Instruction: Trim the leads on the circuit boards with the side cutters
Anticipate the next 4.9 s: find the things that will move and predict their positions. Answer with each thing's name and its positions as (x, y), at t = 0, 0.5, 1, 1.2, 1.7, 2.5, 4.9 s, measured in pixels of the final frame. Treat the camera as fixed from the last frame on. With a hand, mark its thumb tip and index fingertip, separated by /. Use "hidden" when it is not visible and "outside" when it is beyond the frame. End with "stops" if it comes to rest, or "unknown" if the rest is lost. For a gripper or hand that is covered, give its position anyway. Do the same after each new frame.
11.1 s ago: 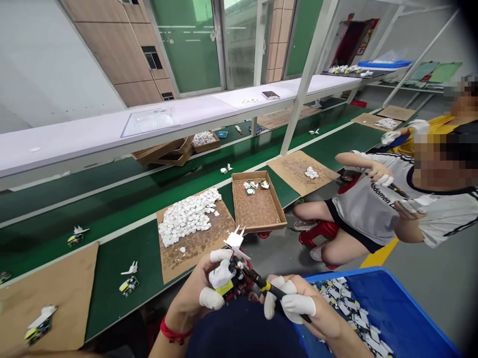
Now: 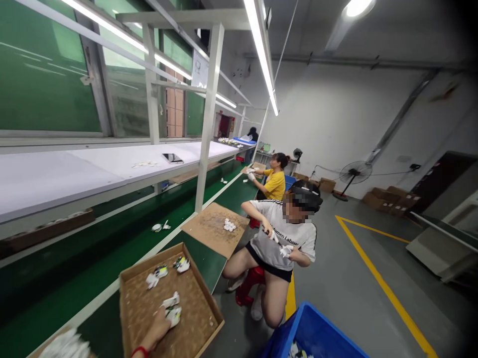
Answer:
circuit board with white plug: (173, 313) outside hidden hidden hidden hidden hidden
left hand: (178, 320)/(181, 311) outside unknown

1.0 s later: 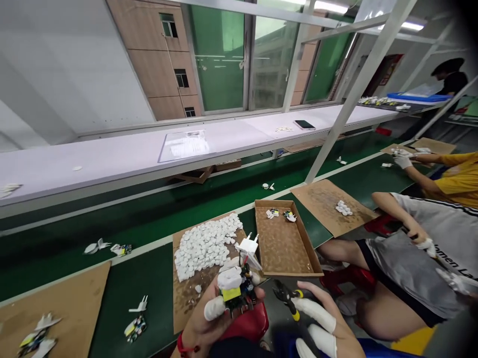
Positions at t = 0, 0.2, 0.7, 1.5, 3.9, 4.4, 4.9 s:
black and yellow side cutters: (293, 303) (288, 321) outside outside hidden hidden hidden
circuit board with white plug: (235, 286) (235, 315) outside outside (218, 293) (165, 266) (167, 245)
left hand: (223, 304)/(241, 278) (221, 353)/(233, 284) outside/(243, 316) outside/(261, 340) (218, 302)/(218, 286) (170, 263)/(176, 259) (167, 257)/(167, 240)
right hand: (305, 332)/(289, 309) outside/(287, 336) outside outside unknown

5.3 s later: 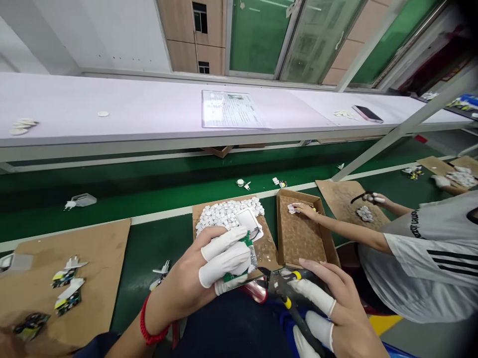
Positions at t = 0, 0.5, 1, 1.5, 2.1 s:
black and yellow side cutters: (288, 289) (285, 288) (286, 287) (301, 305) (292, 285)
circuit board with white plug: (239, 254) (245, 262) (246, 260) (253, 261) (261, 262)
left hand: (240, 274)/(249, 252) (233, 275)/(258, 269) (235, 271)/(249, 259) (245, 272)/(258, 262) (249, 269)/(274, 261)
right hand: (306, 308)/(288, 285) (305, 317)/(287, 311) (298, 316)/(289, 327) (325, 342)/(325, 357) (305, 314)/(296, 319)

